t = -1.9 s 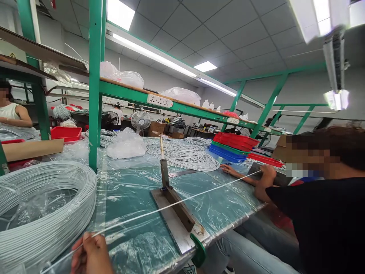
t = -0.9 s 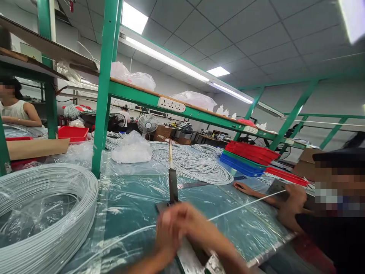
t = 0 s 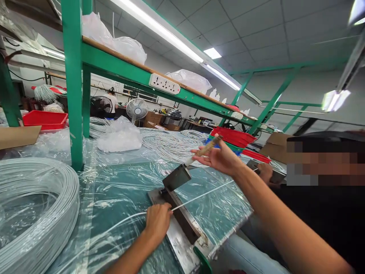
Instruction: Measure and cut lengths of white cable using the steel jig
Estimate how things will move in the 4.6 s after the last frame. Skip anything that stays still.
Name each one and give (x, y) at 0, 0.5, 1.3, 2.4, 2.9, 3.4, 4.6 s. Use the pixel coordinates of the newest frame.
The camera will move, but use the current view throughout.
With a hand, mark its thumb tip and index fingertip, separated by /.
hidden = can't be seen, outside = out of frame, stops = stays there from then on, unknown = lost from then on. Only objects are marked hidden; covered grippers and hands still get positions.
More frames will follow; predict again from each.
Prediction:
steel cutter lever with wrapped handle: (190, 162) (213, 199) (213, 214) (214, 217) (211, 169) (178, 154) (170, 164)
white cable: (173, 209) (177, 211) (179, 210) (176, 205) hidden hidden (195, 256)
left hand: (171, 211)/(171, 212) (174, 212)/(172, 215) (177, 208)/(174, 212) (180, 204)/(169, 212) unknown
right hand: (216, 137)/(197, 149) (246, 207)/(225, 191) (233, 234)/(241, 245) (237, 243)/(240, 245) (214, 149)/(200, 140) (176, 132)/(173, 132) outside

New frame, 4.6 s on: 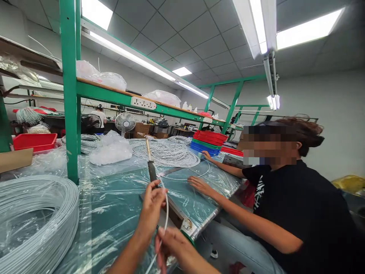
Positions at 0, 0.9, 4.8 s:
steel cutter lever with wrapped handle: (151, 161) (151, 161) (170, 164)
white cable: (167, 213) (165, 221) (163, 202)
left hand: (166, 190)/(162, 186) (105, 241)/(110, 249) (162, 203)/(160, 205)

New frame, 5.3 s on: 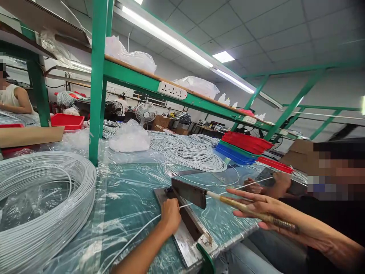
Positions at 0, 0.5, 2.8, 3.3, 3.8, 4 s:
steel cutter lever with wrapped handle: (212, 195) (212, 203) (170, 155) stops
white cable: (181, 207) (185, 206) hidden hidden (166, 172) (174, 194)
right hand: (244, 204)/(229, 190) (234, 223)/(234, 226) (166, 140)/(169, 139) (128, 232)/(120, 219) (149, 217)/(142, 229) (188, 180)/(183, 186)

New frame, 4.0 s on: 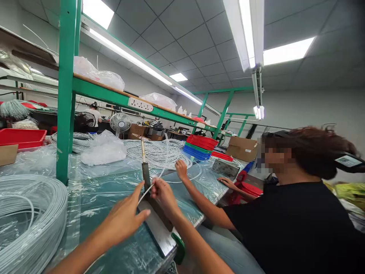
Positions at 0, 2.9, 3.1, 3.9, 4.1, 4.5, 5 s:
steel cutter lever with wrapped handle: (144, 162) (144, 162) (144, 162) (144, 162) (144, 162) (145, 161) (164, 165)
white cable: (146, 192) (135, 219) (124, 222) (152, 206) stops
left hand: (146, 209)/(144, 183) (118, 240)/(123, 230) (138, 230)/(139, 211) (150, 207)/(149, 212) (149, 206)/(148, 210) (151, 205)/(147, 211) (147, 206)/(146, 209)

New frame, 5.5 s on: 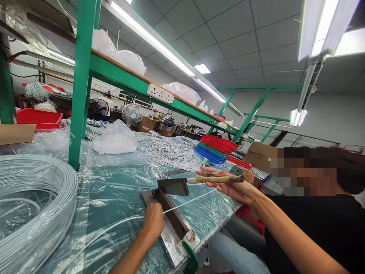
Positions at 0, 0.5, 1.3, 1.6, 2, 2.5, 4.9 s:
steel cutter lever with wrapped handle: (193, 180) (193, 180) (196, 192) (198, 202) (198, 209) (198, 210) (162, 155)
white cable: (167, 212) (168, 207) (171, 206) (172, 205) (172, 207) (172, 207) (147, 193)
left hand: (159, 212)/(162, 215) (165, 208)/(164, 210) (168, 206)/(166, 210) (168, 207)/(168, 210) (168, 206)/(167, 209) (169, 206)/(168, 209) (148, 193)/(149, 201)
right hand: (213, 174)/(202, 167) (213, 176)/(196, 168) (213, 204)/(216, 206) (214, 216)/(218, 220) (215, 224)/(218, 233) (217, 228)/(219, 232) (156, 144)/(155, 145)

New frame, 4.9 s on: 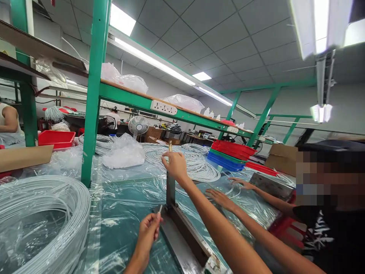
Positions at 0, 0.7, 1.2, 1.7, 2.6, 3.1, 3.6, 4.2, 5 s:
steel cutter lever with wrapped handle: (171, 169) (173, 173) (173, 173) (173, 173) (173, 173) (173, 173) (173, 173) (172, 169) (218, 220)
white cable: (159, 212) (209, 254) (194, 246) (172, 228) (167, 245) (165, 253) (188, 235) (180, 229) (184, 228)
left hand: (159, 213)/(161, 221) (199, 271)/(195, 238) (138, 252)/(148, 254) (124, 240)/(137, 234) unknown
right hand: (163, 158)/(163, 159) (212, 224)/(208, 242) unknown

